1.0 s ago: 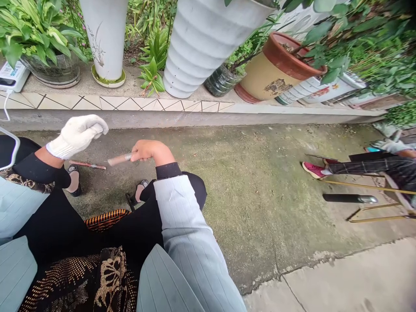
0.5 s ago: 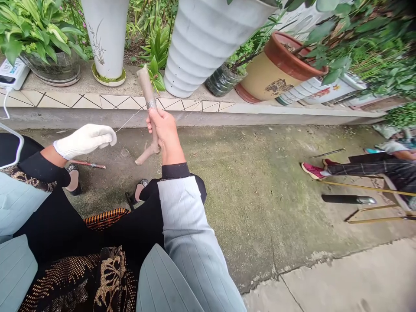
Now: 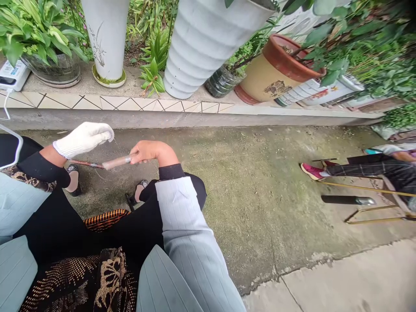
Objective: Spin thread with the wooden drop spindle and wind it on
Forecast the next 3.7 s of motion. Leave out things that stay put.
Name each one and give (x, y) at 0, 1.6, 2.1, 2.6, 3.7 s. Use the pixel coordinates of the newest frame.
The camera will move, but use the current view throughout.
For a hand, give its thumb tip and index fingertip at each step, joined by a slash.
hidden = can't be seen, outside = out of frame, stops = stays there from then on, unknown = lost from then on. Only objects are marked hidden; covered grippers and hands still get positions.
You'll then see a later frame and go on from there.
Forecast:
wooden spindle stick: (127, 159) (151, 108) (138, 129) (131, 126) (128, 134)
right hand: (133, 162)/(134, 162) (142, 110)/(138, 115) (138, 135)/(142, 135) (131, 133)/(128, 133) (128, 142)/(130, 142)

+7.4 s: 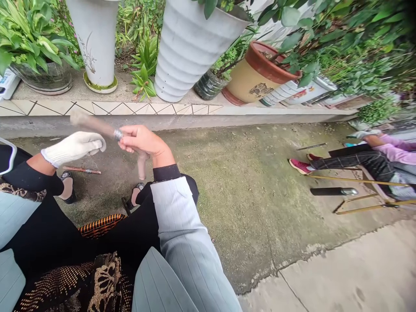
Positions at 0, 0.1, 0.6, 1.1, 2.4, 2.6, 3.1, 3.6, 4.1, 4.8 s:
wooden spindle stick: (117, 134) (123, 120) (131, 120) (125, 127) (113, 172) (108, 150) (124, 141) (141, 120) (118, 165) (127, 136)
thin gray thread: hidden (103, 160) (114, 138) hidden (107, 158) (108, 155) (112, 147) (115, 139) hidden hidden
right hand: (117, 142)/(117, 143) (120, 123)/(121, 128) (129, 124)/(131, 127) (119, 133)/(119, 137) (118, 174)/(120, 175) (113, 156)/(114, 156) (125, 149)/(128, 150) (135, 118)/(135, 124) (123, 168)/(125, 168) (127, 142)/(131, 142)

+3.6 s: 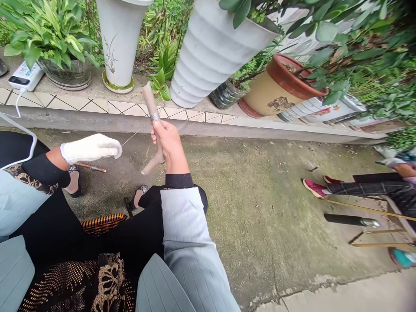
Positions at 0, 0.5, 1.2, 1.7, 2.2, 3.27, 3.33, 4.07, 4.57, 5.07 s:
wooden spindle stick: (156, 122) (128, 164) (139, 137) (155, 121) (132, 151) (130, 147) (149, 125) (124, 168) (145, 129) (129, 140)
thin gray thread: (129, 139) hidden hidden (130, 134) hidden hidden (128, 134) (118, 152) (127, 138) (124, 144)
left hand: (118, 153)/(117, 157) (113, 145)/(111, 148) (119, 156)/(114, 161) (120, 147)/(121, 153) (120, 155)/(115, 160) (116, 146)/(117, 150) (118, 147)/(119, 152) (110, 137)/(111, 142) (118, 150)/(115, 155) (119, 146)/(118, 152)
right hand: (151, 119)/(150, 126) (132, 168)/(134, 169) (139, 142)/(142, 143) (143, 128)/(142, 132) (134, 158)/(137, 158) (134, 154)/(132, 153) (144, 128)/(141, 131) (130, 173)/(133, 172) (139, 131)/(142, 137) (130, 148)/(132, 150)

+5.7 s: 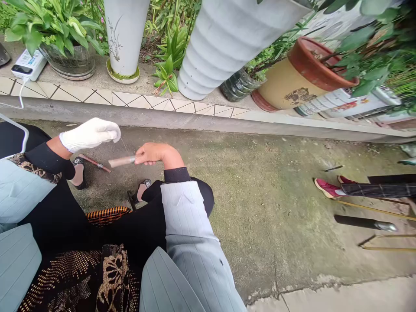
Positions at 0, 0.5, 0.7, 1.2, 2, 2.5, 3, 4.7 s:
wooden spindle stick: (133, 159) (155, 120) (141, 134) (151, 114) (133, 134) (144, 105) (124, 155) (117, 165)
thin gray thread: (125, 145) (135, 136) (134, 133) (132, 124) (126, 125) (122, 125) (116, 141) hidden
left hand: (117, 136)/(116, 141) (125, 151)/(123, 156) (122, 148)/(120, 153) (122, 140)/(121, 147) (117, 146)/(114, 152) (113, 139)/(112, 146) (111, 128)/(112, 134) unknown
right hand: (135, 163)/(139, 163) (150, 120)/(153, 126) (141, 141)/(146, 142) (145, 116)/(143, 123) (135, 140)/(138, 142) (138, 110)/(135, 116) (129, 159)/(130, 158) (125, 166)/(126, 165)

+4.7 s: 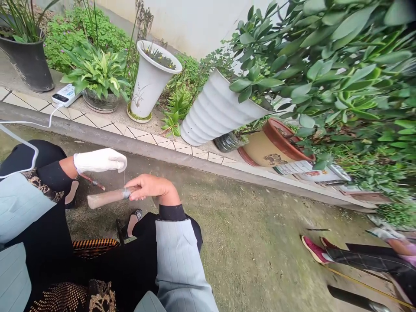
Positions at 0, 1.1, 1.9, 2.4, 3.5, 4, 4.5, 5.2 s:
wooden spindle stick: (124, 193) (159, 147) (174, 150) (167, 151) (164, 151) (144, 177) (172, 149) (157, 151)
thin gray thread: hidden (145, 148) (154, 154) hidden (150, 155) (151, 156) (152, 158) (145, 154)
right hand: (132, 197)/(132, 194) (156, 149)/(156, 154) (172, 148)/(169, 152) (162, 157)/(158, 157) (161, 151)/(161, 158) (149, 180)/(146, 177) (169, 151)/(169, 154) (156, 152)/(157, 157)

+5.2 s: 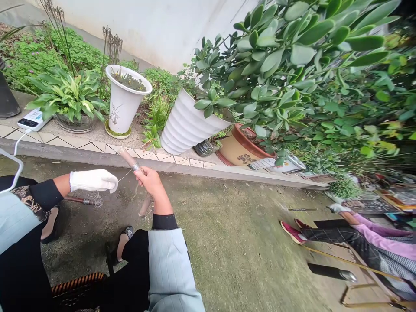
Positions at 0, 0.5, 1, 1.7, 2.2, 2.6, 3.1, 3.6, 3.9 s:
wooden spindle stick: (136, 170) (127, 186) (144, 168) (117, 197) (123, 200) (144, 168) (121, 205) (145, 172) (119, 204)
thin gray thread: (124, 176) hidden hidden hidden hidden (127, 174) (118, 191) (130, 183) (119, 190)
right hand: (135, 172)/(138, 176) (126, 193)/(130, 191) (141, 170)/(140, 174) (122, 203)/(122, 201) (126, 203)/(128, 202) (139, 171)/(137, 170) (125, 207)/(127, 208) (144, 175)/(145, 177) (124, 207)/(126, 206)

